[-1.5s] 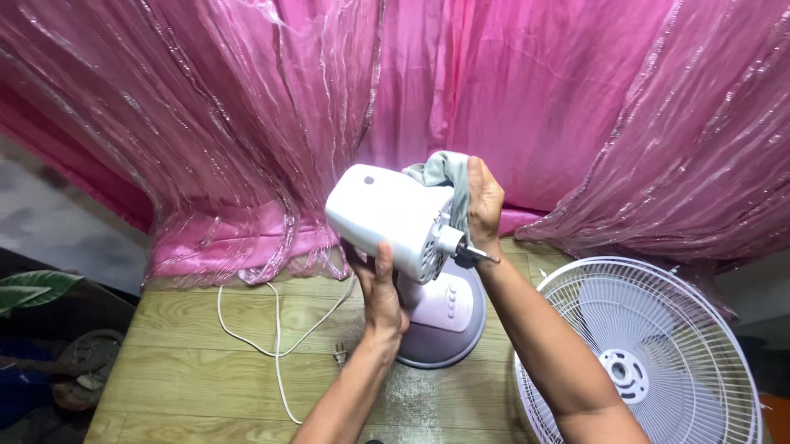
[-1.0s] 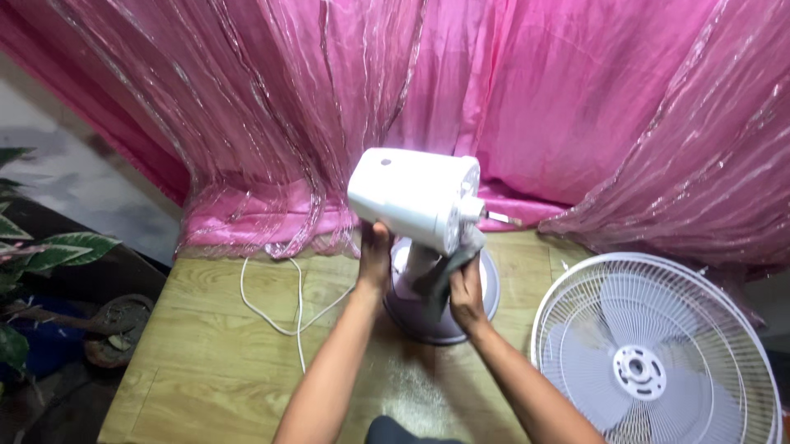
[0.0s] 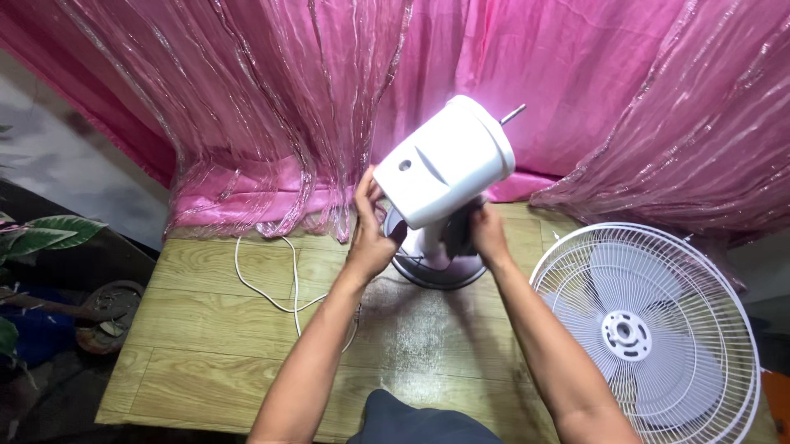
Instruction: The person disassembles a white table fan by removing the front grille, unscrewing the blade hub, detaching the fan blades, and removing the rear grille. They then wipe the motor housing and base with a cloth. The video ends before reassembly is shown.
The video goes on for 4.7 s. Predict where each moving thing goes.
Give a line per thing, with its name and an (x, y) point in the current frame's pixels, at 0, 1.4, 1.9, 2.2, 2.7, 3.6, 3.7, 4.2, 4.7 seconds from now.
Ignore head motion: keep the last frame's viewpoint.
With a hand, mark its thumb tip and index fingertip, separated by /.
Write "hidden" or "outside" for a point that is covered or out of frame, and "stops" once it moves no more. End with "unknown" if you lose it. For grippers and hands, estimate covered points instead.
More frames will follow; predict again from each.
white table fan body: (434, 191) (408, 155) (407, 134) (406, 133) (415, 145) (396, 177) (399, 173) (366, 152) (366, 179)
grey-green cloth: (459, 231) (445, 170) (419, 167) (411, 174) (419, 199) (417, 222) (417, 219) (381, 202) (382, 220)
left hand: (408, 224)/(367, 174) (372, 139)/(354, 106) (369, 108)/(345, 68) (367, 99)/(353, 51) (384, 110)/(377, 70) (382, 181)/(377, 162) (384, 180)/(379, 166) (343, 158)/(354, 145) (342, 179)/(351, 166)
right hand: (471, 210)/(460, 202) (448, 117)/(431, 129) (419, 156)/(424, 132) (405, 165)/(407, 141) (402, 176)/(402, 156) (417, 199)/(391, 186) (412, 195)/(391, 183) (363, 169)/(366, 161) (367, 188)/(382, 193)

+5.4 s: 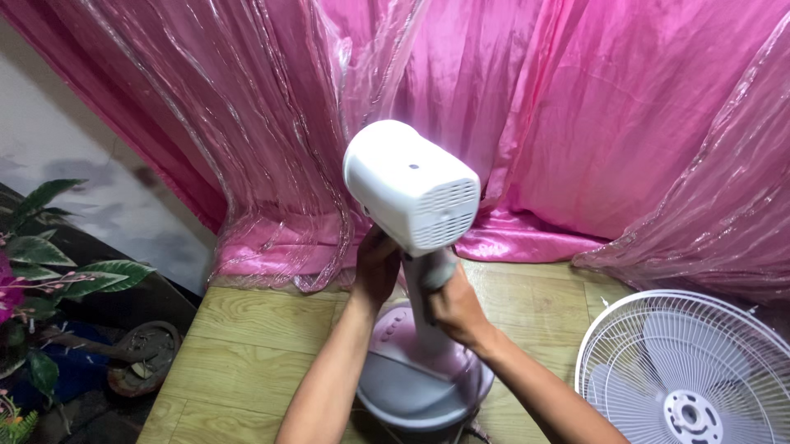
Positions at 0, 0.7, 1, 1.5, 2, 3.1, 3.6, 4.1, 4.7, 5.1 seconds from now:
white table fan body: (423, 241) (474, 243) (493, 261) (483, 265) (484, 266) (492, 263) (489, 254) (512, 262) (486, 249) (491, 245)
grey-green cloth: (434, 274) (567, 245) (603, 239) (547, 220) (520, 267) (526, 291) (561, 231) (578, 219) (539, 220) (554, 228)
left hand: (394, 235)/(399, 216) (476, 246)/(442, 218) (500, 280)/(442, 229) (502, 291)/(460, 235) (494, 282)/(459, 239) (498, 285)/(452, 240) (503, 296)/(467, 254) (523, 292)/(495, 266) (398, 303)/(388, 298) (402, 243)/(398, 230)
right hand: (430, 283)/(431, 249) (534, 260)/(537, 231) (602, 250)/(588, 230) (513, 200)/(513, 195) (496, 288)/(512, 252) (591, 258)/(554, 227) (580, 191)/(531, 177) (573, 188)/(532, 181) (529, 183)/(504, 181) (574, 193)/(542, 182)

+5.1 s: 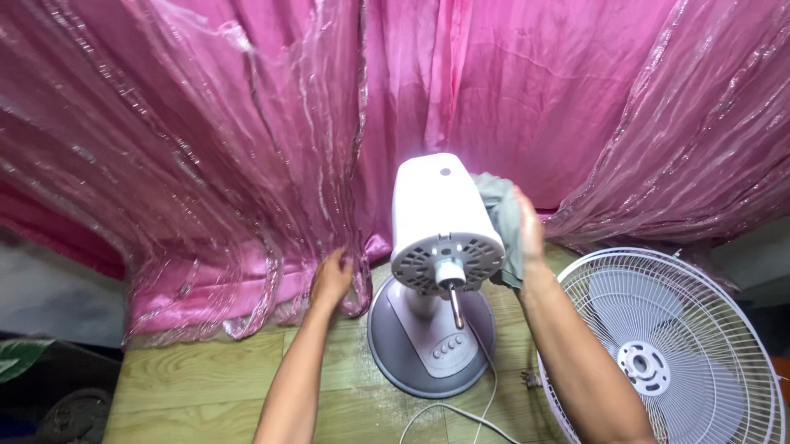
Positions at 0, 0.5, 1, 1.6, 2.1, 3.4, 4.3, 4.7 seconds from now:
white table fan body: (442, 253) (438, 271) (443, 288) (447, 297) (440, 323) (452, 284) (442, 296) (450, 301)
grey-green cloth: (501, 224) (501, 233) (501, 245) (494, 257) (445, 229) (421, 168) (487, 289) (480, 308)
left hand: (349, 259)/(342, 244) (387, 225)/(407, 192) (410, 236)/(411, 200) (412, 261)/(399, 225) (402, 261)/(391, 221) (408, 251)/(378, 198) (413, 246)/(409, 203) (419, 247)/(415, 201)
right hand: (515, 187)/(481, 178) (505, 251)/(477, 229) (481, 276)/(481, 253) (488, 258)/(485, 252) (446, 255)/(433, 237) (442, 175)/(411, 168) (459, 315)/(458, 280) (441, 327)/(453, 298)

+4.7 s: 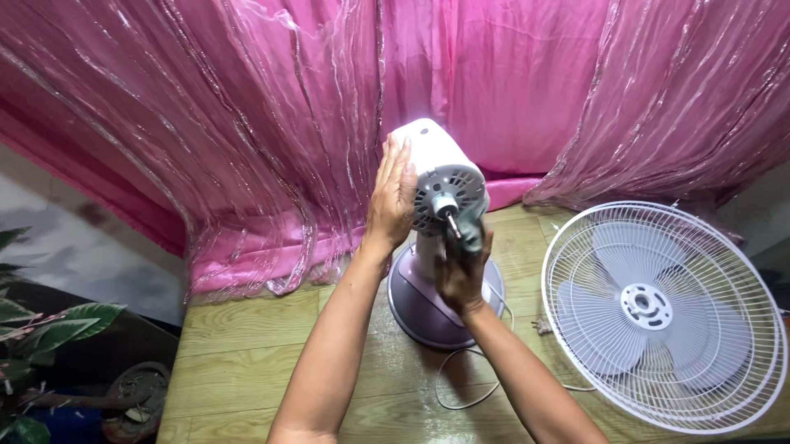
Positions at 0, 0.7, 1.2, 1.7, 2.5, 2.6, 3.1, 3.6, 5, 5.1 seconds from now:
white table fan body: (438, 216) (426, 224) (387, 264) (375, 259) stops
grey-green cloth: (468, 231) (440, 250) (435, 225) (428, 191) (427, 201) (390, 185) (429, 232) (419, 271) (409, 270) (409, 273)
left hand: (408, 169)/(405, 139) (376, 225)/(404, 205) (344, 292)/(349, 261) (375, 268)/(359, 261) (380, 256)/(367, 250) (380, 255)/(366, 248) (360, 265)/(356, 251) (377, 255)/(368, 244) (365, 266)/(351, 255) (356, 263)/(353, 251)
right hand: (436, 251)/(444, 224) (432, 259)/(424, 249) (406, 289)/(399, 281) (447, 199)/(427, 164) (434, 205)/(422, 213) (414, 210)/(400, 210) (430, 251)/(418, 232) (423, 296)/(412, 285) (410, 283)/(395, 274) (405, 281)/(393, 269)

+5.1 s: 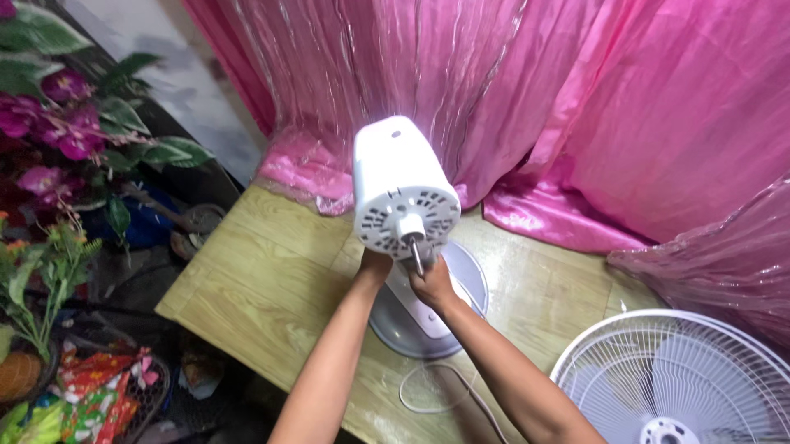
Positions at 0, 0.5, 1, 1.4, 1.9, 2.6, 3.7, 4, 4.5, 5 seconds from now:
white table fan body: (407, 224) (408, 223) (404, 221) (407, 219) (402, 212) (394, 195) (396, 188) (400, 176) (402, 204) (403, 214)
grey-green cloth: (422, 259) (435, 300) (433, 265) (454, 277) (454, 268) (487, 250) (464, 245) (476, 235) (507, 225) (487, 164)
white power cord with plug: (457, 374) (457, 374) (457, 374) (457, 374) (457, 374) (457, 374) (457, 374) (502, 334) (477, 318) (528, 313)
left hand: (386, 222)/(390, 209) (383, 223)/(389, 213) (400, 234)/(391, 223) (410, 237)/(399, 226) (408, 232)/(395, 219) (390, 217)/(374, 201) (426, 154)/(418, 108) (423, 153)/(416, 108) (435, 156)/(414, 108) (456, 219)/(433, 201)
right hand: (414, 264)/(410, 247) (445, 323)/(434, 307) (430, 267)/(435, 267) (456, 297)/(454, 283) (432, 277)/(431, 263) (499, 253)/(502, 241) (467, 241)/(479, 237) (486, 234)/(499, 223) (510, 217)/(503, 204) (511, 145)/(496, 140)

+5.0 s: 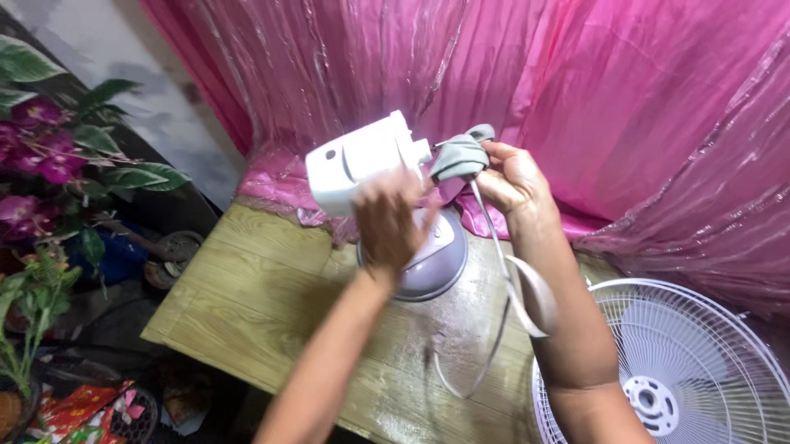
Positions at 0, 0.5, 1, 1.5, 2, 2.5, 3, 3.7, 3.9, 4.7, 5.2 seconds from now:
white table fan body: (385, 191) (385, 191) (385, 191) (385, 181) (385, 193) (382, 191) (383, 179) (398, 190) (397, 192) (392, 199) (365, 210)
grey-green cloth: (460, 155) (555, 138) (517, 196) (455, 226) (428, 246) (429, 245) (429, 245) (428, 252) (434, 254) (442, 269) (452, 272)
white power cord with plug: (509, 284) (493, 225) (265, 142) (204, 241) stops
left hand: (439, 197)/(418, 181) (496, 179)/(510, 188) (237, 119)/(249, 141) (421, 140)/(378, 97) (381, 163)/(378, 135) (395, 181)/(372, 146) (390, 171)/(371, 137) (396, 180)/(386, 145) (396, 178)/(385, 142) (386, 208)/(370, 177) (405, 224)/(363, 219)
right hand: (479, 137)/(466, 134) (591, 130)/(596, 119) (543, 176)/(542, 170) (463, 226)/(461, 212) (402, 249)/(395, 234) (402, 230)/(397, 222) (412, 217)/(408, 205) (426, 247)/(426, 230) (431, 259)/(431, 241) (444, 291)/(438, 270) (449, 272)/(450, 257)

